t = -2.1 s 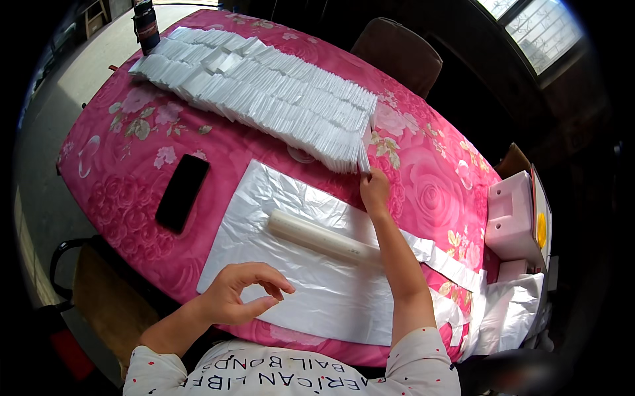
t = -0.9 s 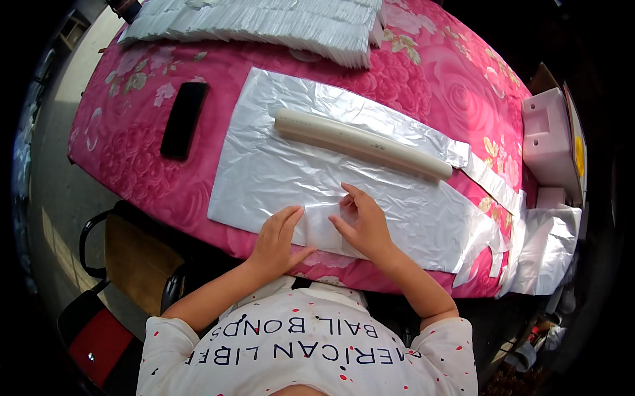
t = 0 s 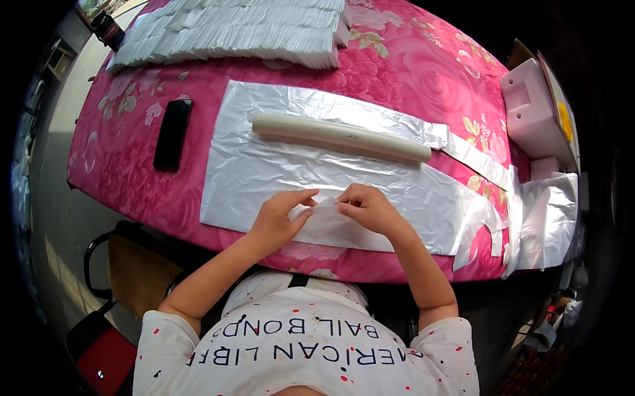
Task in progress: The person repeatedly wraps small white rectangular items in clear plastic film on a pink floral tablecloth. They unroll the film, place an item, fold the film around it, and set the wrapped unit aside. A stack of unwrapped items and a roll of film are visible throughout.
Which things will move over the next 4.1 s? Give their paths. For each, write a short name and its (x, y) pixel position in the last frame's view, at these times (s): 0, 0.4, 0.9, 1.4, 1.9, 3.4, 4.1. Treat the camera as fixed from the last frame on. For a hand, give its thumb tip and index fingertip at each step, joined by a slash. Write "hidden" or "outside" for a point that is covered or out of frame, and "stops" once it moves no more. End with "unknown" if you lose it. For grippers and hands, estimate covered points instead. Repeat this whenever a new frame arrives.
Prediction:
off-white plastic pipe: (343, 137) (343, 137) (343, 137) (343, 137) (343, 137) (322, 227) (323, 222)
small folded white plastic bag: (325, 214) (335, 216) (339, 217) (336, 193) (332, 196) stops
left hand: (308, 217)/(316, 191) (337, 239)/(337, 195) (322, 215)/(338, 196) (315, 225)/(326, 215) (314, 258)/(322, 233) (314, 278)/(319, 246) (323, 277)/(326, 240)
right hand: (338, 206)/(338, 205) (340, 220)/(338, 213) (338, 226)/(333, 224) (350, 206)/(356, 189) (354, 171)/(356, 152) (342, 245)/(335, 218) (344, 240)/(336, 214)

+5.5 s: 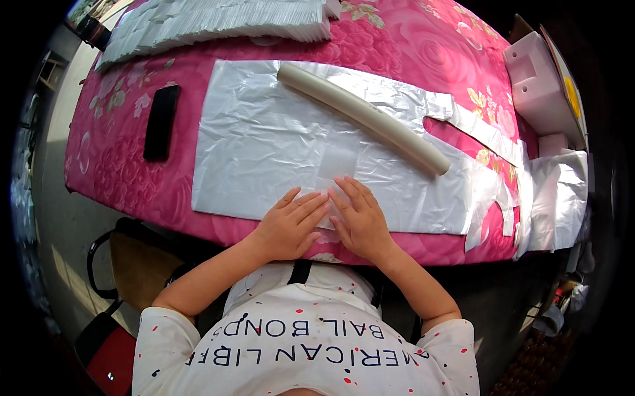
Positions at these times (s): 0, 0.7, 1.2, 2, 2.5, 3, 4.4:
small folded white plastic bag: (335, 185) (337, 181) (335, 191) (333, 192) (333, 171) (340, 175) (288, 226)
left hand: (315, 236)/(326, 204) (342, 185)/(357, 146) (311, 237)/(317, 227) (313, 216)/(324, 191) (318, 177)/(308, 142) (354, 207)/(337, 148) (269, 261)/(265, 237)
right hand: (332, 220)/(331, 192) (300, 249)/(300, 206) (357, 213)/(339, 198) (347, 207)/(339, 197) (345, 172)/(350, 189) (343, 175)/(352, 190) (300, 250)/(275, 223)

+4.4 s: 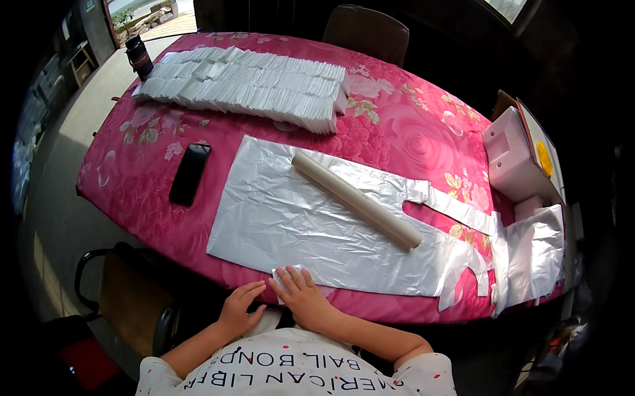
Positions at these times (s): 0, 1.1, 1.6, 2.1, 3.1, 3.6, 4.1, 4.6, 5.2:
off-white plastic pipe: (356, 200) (356, 200) (356, 200) (356, 200) (356, 200) (356, 200) (343, 236) (358, 248) (376, 254)
small folded white plastic bag: (285, 280) (304, 285) (325, 215) (334, 184) (337, 119) stops
left hand: (264, 309)/(264, 287) (290, 292)/(289, 287) (306, 231)/(312, 230) (311, 228)/(316, 223) (296, 256)/(300, 242) (294, 266)/(297, 254) (334, 278)/(332, 247) (361, 288)/(367, 252) (373, 296)/(386, 261)
right hand: (291, 304)/(273, 278) (316, 284)/(313, 280) (364, 205)/(341, 210) (337, 207)/(334, 214) (339, 140)/(347, 123) (346, 166)/(353, 153) (352, 274)/(358, 256) (406, 261)/(419, 241) (449, 264)/(460, 250)

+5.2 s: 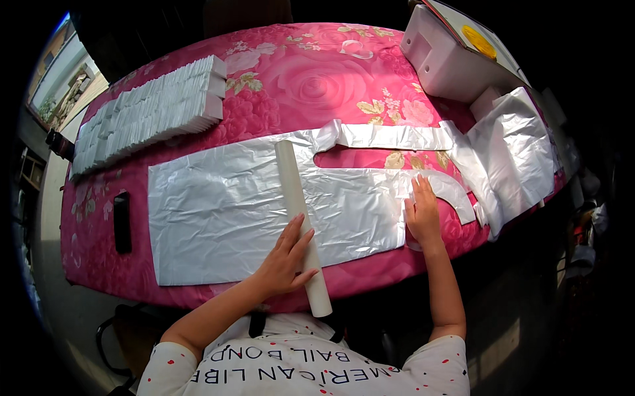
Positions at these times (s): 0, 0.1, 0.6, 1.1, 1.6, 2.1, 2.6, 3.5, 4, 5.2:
off-white plastic pipe: (300, 226) (300, 227) (308, 227) (311, 227) (311, 227) (311, 227) (318, 230) (315, 234) (318, 234) (324, 234)
translucent white plastic bag with handles: (268, 208) (268, 208) (276, 209) (272, 208) (271, 211) (247, 212) (244, 209) (244, 212) (258, 205) (253, 212)
left hand: (316, 271)/(312, 230) (318, 269)/(310, 226) (329, 268)/(318, 225) (324, 247)/(329, 239) (303, 242)/(306, 241) (283, 238)/(286, 239) (167, 229)/(167, 219) (301, 230)/(298, 201) (303, 231)/(299, 201) (275, 150)/(292, 155)
right hand: (408, 201)/(415, 180) (390, 206)/(393, 183) (447, 193)/(450, 187) (312, 273)/(316, 260) (375, 228)/(373, 210) (335, 283)/(354, 283) (320, 304)/(333, 300) (308, 159)/(303, 169) (432, 108)/(422, 97) (327, 235)/(324, 209)

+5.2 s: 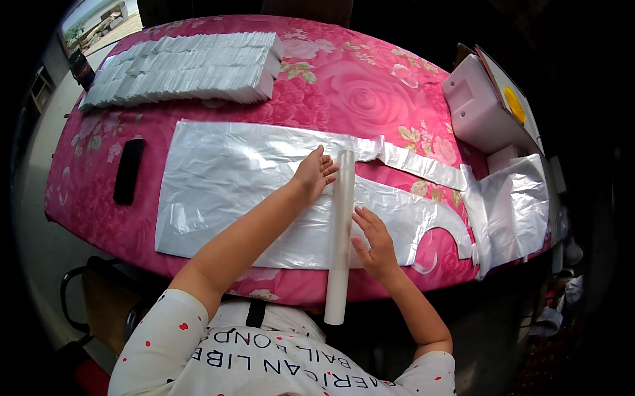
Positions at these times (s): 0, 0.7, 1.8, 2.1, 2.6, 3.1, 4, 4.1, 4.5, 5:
off-white plastic pipe: (342, 238) (265, 219) (198, 213) (209, 218) (229, 242) (226, 270) (250, 279) (256, 254) (273, 227) (282, 230)
translucent white plastic bag with handles: (263, 198) (225, 192) (196, 174) (212, 186) (237, 212) (242, 236) (304, 214) (289, 213) (287, 204) (279, 209)
left hand: (318, 145)/(328, 155) (197, 194)/(217, 194) (173, 297)/(213, 276) (179, 310)/(217, 299) (210, 283)/(221, 287) (202, 302)/(225, 309) (223, 295)/(228, 271) (240, 263)/(244, 239) (270, 291)/(274, 250) (283, 303)/(280, 261)
right hand: (351, 240)/(354, 215) (236, 272)/(217, 248) (182, 173)/(186, 162) (194, 177)/(209, 161) (225, 196)/(237, 190) (267, 182)/(270, 186) (342, 154)/(341, 154) (323, 153)/(322, 154) (315, 153)/(313, 156) (298, 246)/(292, 220)

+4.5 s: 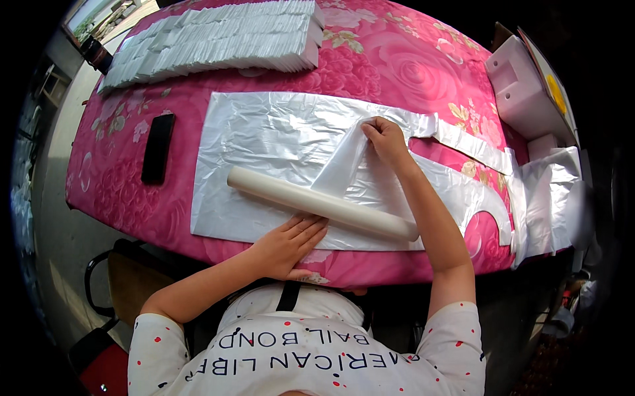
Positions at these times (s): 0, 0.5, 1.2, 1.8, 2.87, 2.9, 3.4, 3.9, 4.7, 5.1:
off-white plastic pipe: (321, 205) (331, 209) (341, 205) (330, 136) (331, 142) stops
translucent white plastic bag with handles: (336, 180) (327, 185) (318, 190) (315, 196) (318, 185) (318, 185) (317, 189) (320, 208) (326, 216) (330, 197)
left hand: (316, 274)/(322, 230) (328, 286)/(327, 241) (314, 274)/(331, 251) (302, 278)/(321, 262) (319, 230)/(316, 190) (321, 232)/(318, 192) (313, 223)/(313, 188) (300, 240)/(318, 221) (308, 238)/(323, 223) (313, 204)/(313, 175)
right hand: (364, 126)/(362, 129) (348, 226)/(344, 198) (362, 214)/(351, 193) (347, 177)/(328, 159) (325, 197)/(332, 204) (325, 197)/(332, 203) (327, 210)/(317, 181) (339, 226)/(322, 217) (339, 235)/(332, 223) (342, 210)/(341, 209)

